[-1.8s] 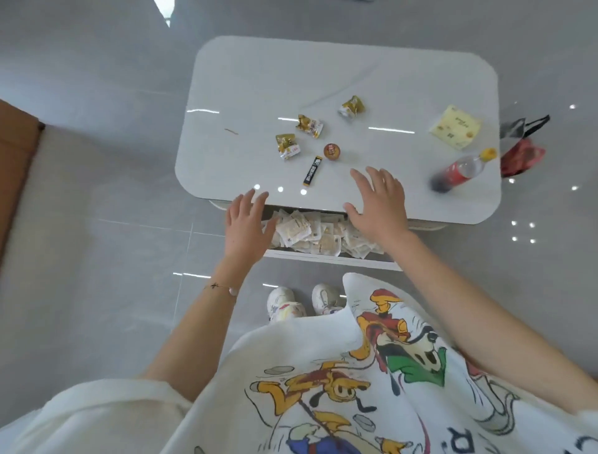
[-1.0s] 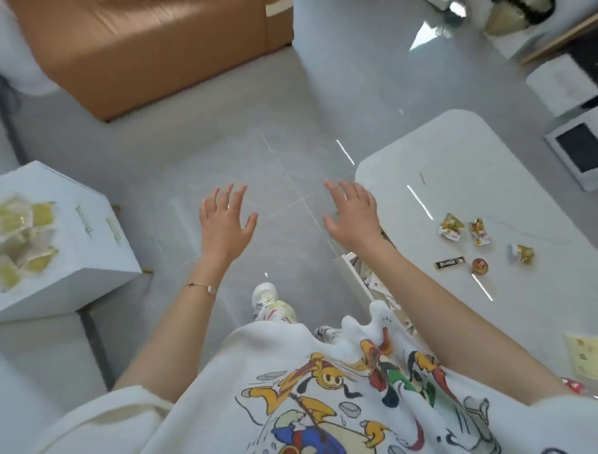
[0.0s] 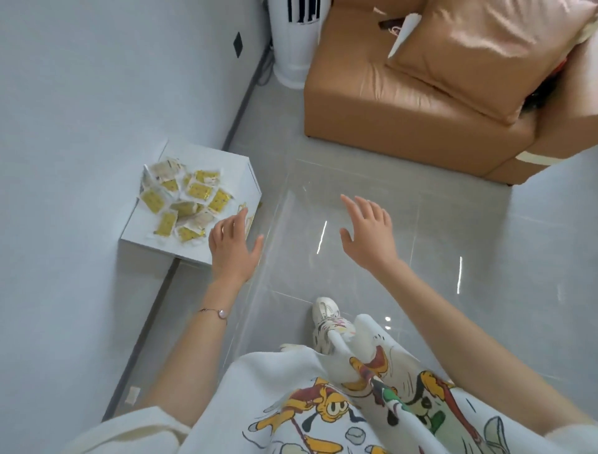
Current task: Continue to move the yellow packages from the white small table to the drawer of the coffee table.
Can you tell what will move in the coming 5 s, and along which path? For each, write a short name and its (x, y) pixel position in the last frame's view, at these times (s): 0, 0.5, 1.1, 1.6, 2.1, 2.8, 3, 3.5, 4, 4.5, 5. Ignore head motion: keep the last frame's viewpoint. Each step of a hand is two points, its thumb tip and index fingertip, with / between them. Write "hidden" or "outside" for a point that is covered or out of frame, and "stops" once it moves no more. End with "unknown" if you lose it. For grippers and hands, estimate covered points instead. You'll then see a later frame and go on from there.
bunch of yellow and white packets: (166, 223) (166, 223) (166, 223) (166, 223) (171, 220) (188, 214) (192, 214) (173, 202) (159, 236) (186, 366) outside
bunch of yellow and white packets: (199, 190) (199, 190) (199, 190) (199, 190) (204, 187) (203, 172) (198, 161) (181, 162) (142, 181) (145, 310) outside
left hand: (257, 237)/(243, 212) (201, 205)/(179, 189) (153, 183)/(132, 185) (188, 211)/(170, 223) (175, 211)/(161, 226) (185, 209)/(164, 217) (188, 208)/(172, 216) (169, 203)/(163, 210) (150, 237)/(146, 255) (179, 376)/(180, 400) outside
right hand: (345, 230)/(347, 196) (270, 155)/(256, 127) (196, 124)/(183, 108) (203, 182)/(207, 161) (204, 189)/(202, 165) (206, 172)/(209, 168) (201, 163)/(201, 160) (181, 162)/(180, 154) (146, 176)/(135, 171) (147, 304)/(128, 301) outside

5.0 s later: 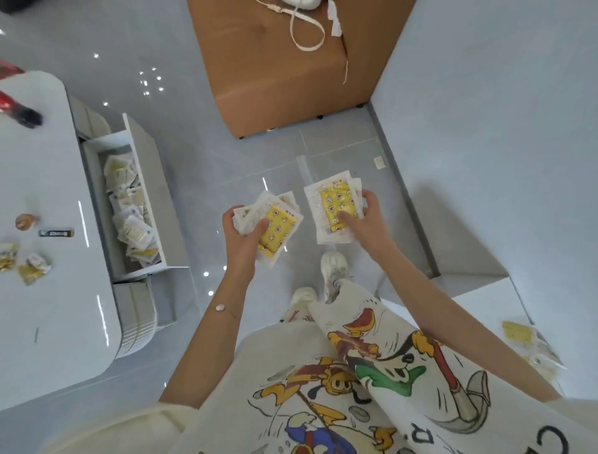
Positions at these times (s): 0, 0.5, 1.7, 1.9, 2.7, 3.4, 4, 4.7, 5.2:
bunch of yellow and white packets: (272, 227) (216, 182) (87, 221) (122, 238) (127, 240) (140, 245) stops
bunch of yellow and white packets: (335, 206) (268, 138) (91, 124) (107, 162) (97, 195) hidden hidden hidden hidden
left hand: (268, 221)/(245, 208) (208, 176)/(181, 175) (71, 218)/(62, 232) (108, 236)/(104, 248) (111, 241)/(108, 255) (43, 292)/(20, 335) outside outside outside
right hand: (339, 214)/(353, 196) (271, 139)/(276, 122) (83, 122)/(83, 112) (103, 162)/(102, 155) (103, 192)/(87, 184) outside (155, 448)/outside outside outside

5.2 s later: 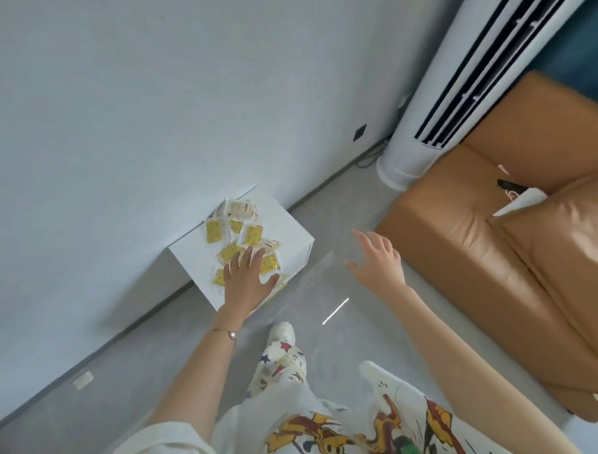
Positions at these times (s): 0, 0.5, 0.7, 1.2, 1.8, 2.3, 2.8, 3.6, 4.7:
bunch of packets with printed beige backs: hidden (238, 272) (238, 272) (238, 272) (234, 278) (228, 274) (192, 254) outside outside
bunch of yellow and white packets: (268, 263) (268, 263) (268, 263) (268, 263) (274, 249) (265, 237) (220, 217) (57, 428) outside
left hand: (276, 273)/(261, 250) (226, 243)/(204, 231) (231, 256)/(211, 247) (240, 267)/(211, 269) (233, 281)/(219, 295) (224, 277)/(214, 284) (190, 260)/(174, 271) outside outside
right hand: (349, 260)/(358, 228) (287, 222)/(291, 199) (273, 232)/(276, 211) (262, 263)/(267, 233) (274, 250)/(277, 245) (266, 237)/(270, 231) (214, 211)/(222, 200) (52, 424)/(40, 402) outside

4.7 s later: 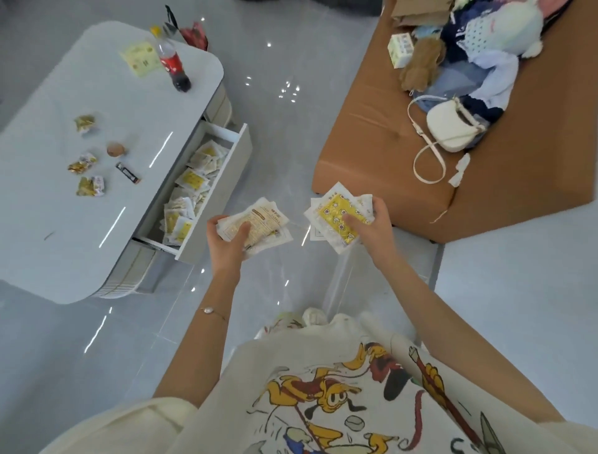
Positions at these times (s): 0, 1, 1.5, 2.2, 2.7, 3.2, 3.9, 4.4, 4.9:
bunch of packets with printed beige backs: (255, 227) (147, 173) (169, 209) (167, 203) (129, 163) hidden hidden hidden hidden
bunch of yellow and white packets: (338, 216) (210, 122) (203, 161) (190, 167) (147, 128) hidden hidden hidden hidden
left hand: (247, 223)/(229, 219) (140, 175)/(126, 179) (165, 212)/(159, 221) (166, 206)/(155, 212) (133, 175)/(109, 180) (116, 212)/(76, 229) outside outside outside
right hand: (346, 217)/(359, 203) (209, 118)/(214, 107) (200, 156)/(209, 149) (192, 165)/(190, 152) (145, 127)/(124, 117) (93, 160)/(44, 159) (40, 447)/outside outside outside

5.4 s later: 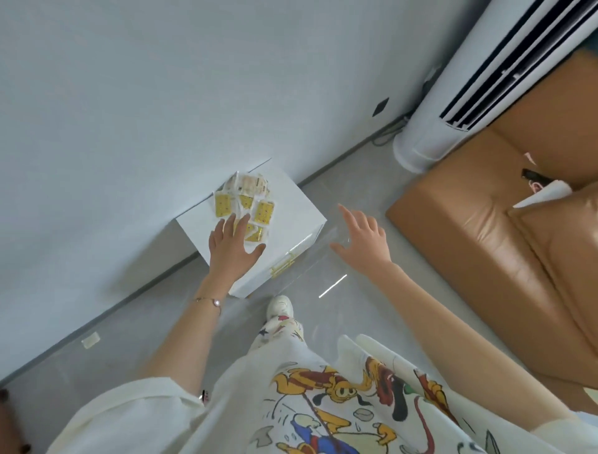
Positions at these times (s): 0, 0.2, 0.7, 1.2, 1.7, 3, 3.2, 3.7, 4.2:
bunch of yellow and white packets: (222, 204) (222, 204) (222, 204) (224, 206) (228, 226) (235, 250) (237, 251) (220, 249) (177, 299)
bunch of yellow and white packets: (263, 212) (263, 212) (263, 212) (263, 213) (265, 217) (267, 241) (266, 238) (258, 221) (225, 224)
left hand: (262, 244)/(245, 216) (246, 229)/(226, 206) (245, 227)/(224, 217) (244, 223)/(226, 210) (239, 242)/(229, 235) (242, 259)/(230, 257) (239, 253)/(232, 254) (227, 252)/(218, 252) (192, 299)/(170, 310)
right hand: (332, 242)/(343, 203) (316, 218)/(325, 183) (272, 222)/(281, 196) (257, 237)/(261, 212) (259, 234)/(263, 219) (271, 248)/(266, 221) (268, 243)/(263, 219) (261, 223)/(257, 201) (229, 225)/(215, 202)

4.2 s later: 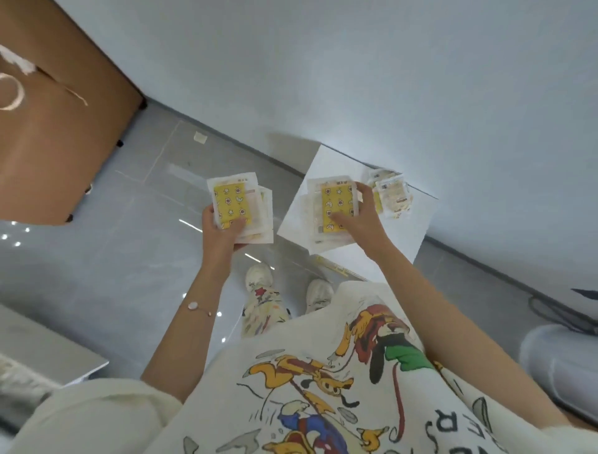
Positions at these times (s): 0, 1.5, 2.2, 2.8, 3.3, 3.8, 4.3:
bunch of yellow and white packets: (239, 207) outside outside outside (26, 398) (26, 405) (26, 405)
bunch of yellow and white packets: (332, 210) outside outside outside outside outside outside
left hand: (244, 221)/(227, 206) outside outside outside (10, 397)/(44, 403) outside outside
right hand: (332, 215)/(350, 187) outside outside outside outside outside outside

